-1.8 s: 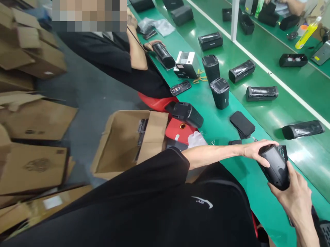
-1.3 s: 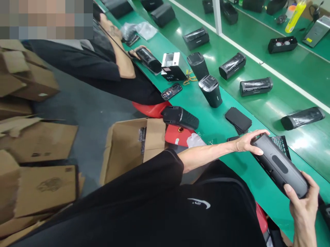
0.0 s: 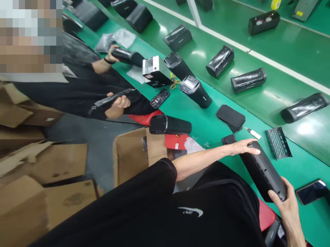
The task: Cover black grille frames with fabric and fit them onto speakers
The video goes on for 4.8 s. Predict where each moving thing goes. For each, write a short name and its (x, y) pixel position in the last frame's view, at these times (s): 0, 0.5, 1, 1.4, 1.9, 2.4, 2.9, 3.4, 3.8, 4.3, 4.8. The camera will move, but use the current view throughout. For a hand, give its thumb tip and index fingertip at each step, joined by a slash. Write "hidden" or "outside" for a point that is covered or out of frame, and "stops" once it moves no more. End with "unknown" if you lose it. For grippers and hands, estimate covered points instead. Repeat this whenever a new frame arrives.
black fabric piece: (228, 140) (228, 140) (233, 146) (232, 147) (237, 142) (235, 144) (233, 142) (232, 143) (248, 152) (267, 153) (284, 146)
black fabric piece: hidden hidden hidden hidden (244, 140) (250, 145) (283, 164) (251, 158) (244, 159) stops
left hand: (260, 153)/(260, 142) (224, 137)/(223, 134) (236, 143)/(234, 144) (242, 137)/(240, 137) (226, 136)/(226, 137) (229, 141)/(228, 145) (225, 139)/(224, 141) (232, 138)/(231, 141) (242, 139)/(239, 141) (256, 143)/(247, 145) (261, 140)/(262, 141)

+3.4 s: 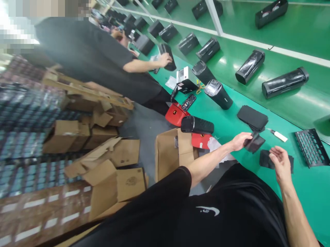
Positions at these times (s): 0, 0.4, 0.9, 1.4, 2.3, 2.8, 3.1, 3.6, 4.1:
black perforated grille frame: (311, 148) (311, 148) (311, 148) (311, 148) (311, 148) (303, 145) (300, 146) (306, 156) (305, 170)
black fabric piece: (255, 143) (275, 152) (302, 154) (328, 146) (318, 137) (312, 138) (308, 139) (321, 147) (315, 171)
black fabric piece: (275, 161) (265, 162) stops
left hand: (253, 138)/(252, 141) (265, 140)/(262, 141) (282, 145)/(271, 146) (288, 141)/(289, 143) (283, 140)/(284, 142) (292, 134)/(289, 135) (293, 135)/(294, 130) (297, 139)/(290, 136) (295, 149)/(286, 144)
right hand: (270, 153)/(275, 148) (281, 160)/(281, 157) (301, 171)/(305, 170) (318, 174)/(315, 177) (307, 173)/(304, 174) (311, 159)/(317, 165) (310, 160)/(312, 163) (322, 165)/(323, 166) (325, 183)/(327, 181)

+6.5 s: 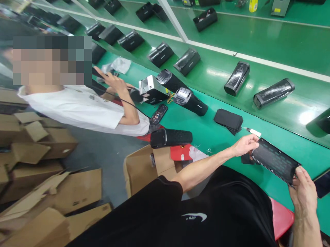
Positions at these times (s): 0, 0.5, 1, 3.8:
left hand: (262, 146)/(257, 143) (262, 145)/(259, 142) (262, 146)/(258, 142) (269, 131)/(284, 138)
right hand: (295, 167)/(296, 169) (290, 169)/(291, 166) (290, 167)/(289, 165) (278, 151)/(315, 125)

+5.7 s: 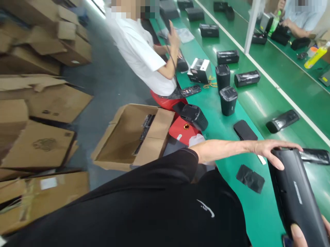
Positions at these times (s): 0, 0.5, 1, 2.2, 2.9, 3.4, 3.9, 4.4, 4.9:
black speaker: (296, 196) (290, 190) (284, 184) (262, 196) hidden hidden hidden hidden hidden
black fabric piece: (251, 178) (251, 178) (251, 178) (251, 178) (251, 178) (255, 184) (254, 179) (255, 184) (253, 180)

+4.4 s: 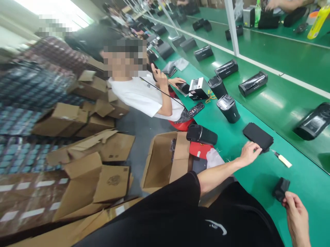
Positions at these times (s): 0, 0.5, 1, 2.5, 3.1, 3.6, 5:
black perforated grille frame: hidden hidden outside (309, 200) (295, 200) (302, 206) (306, 206)
black fabric piece: (282, 189) (278, 185) (275, 180) (289, 215) (295, 200) (305, 207) (311, 207)
left hand: (262, 151)/(260, 153) (277, 165)/(273, 162) (274, 172)/(269, 173) (303, 212)/(286, 208) (285, 183)/(283, 172) (293, 186)/(289, 178) (292, 182)/(292, 176)

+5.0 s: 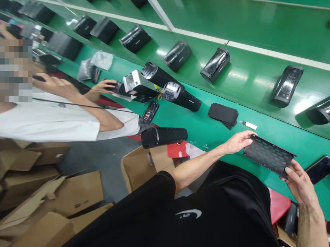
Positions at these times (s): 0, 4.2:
left hand: (256, 142)/(258, 137) (262, 117)/(265, 107)
right hand: (286, 168)/(288, 162) (279, 150)/(308, 132)

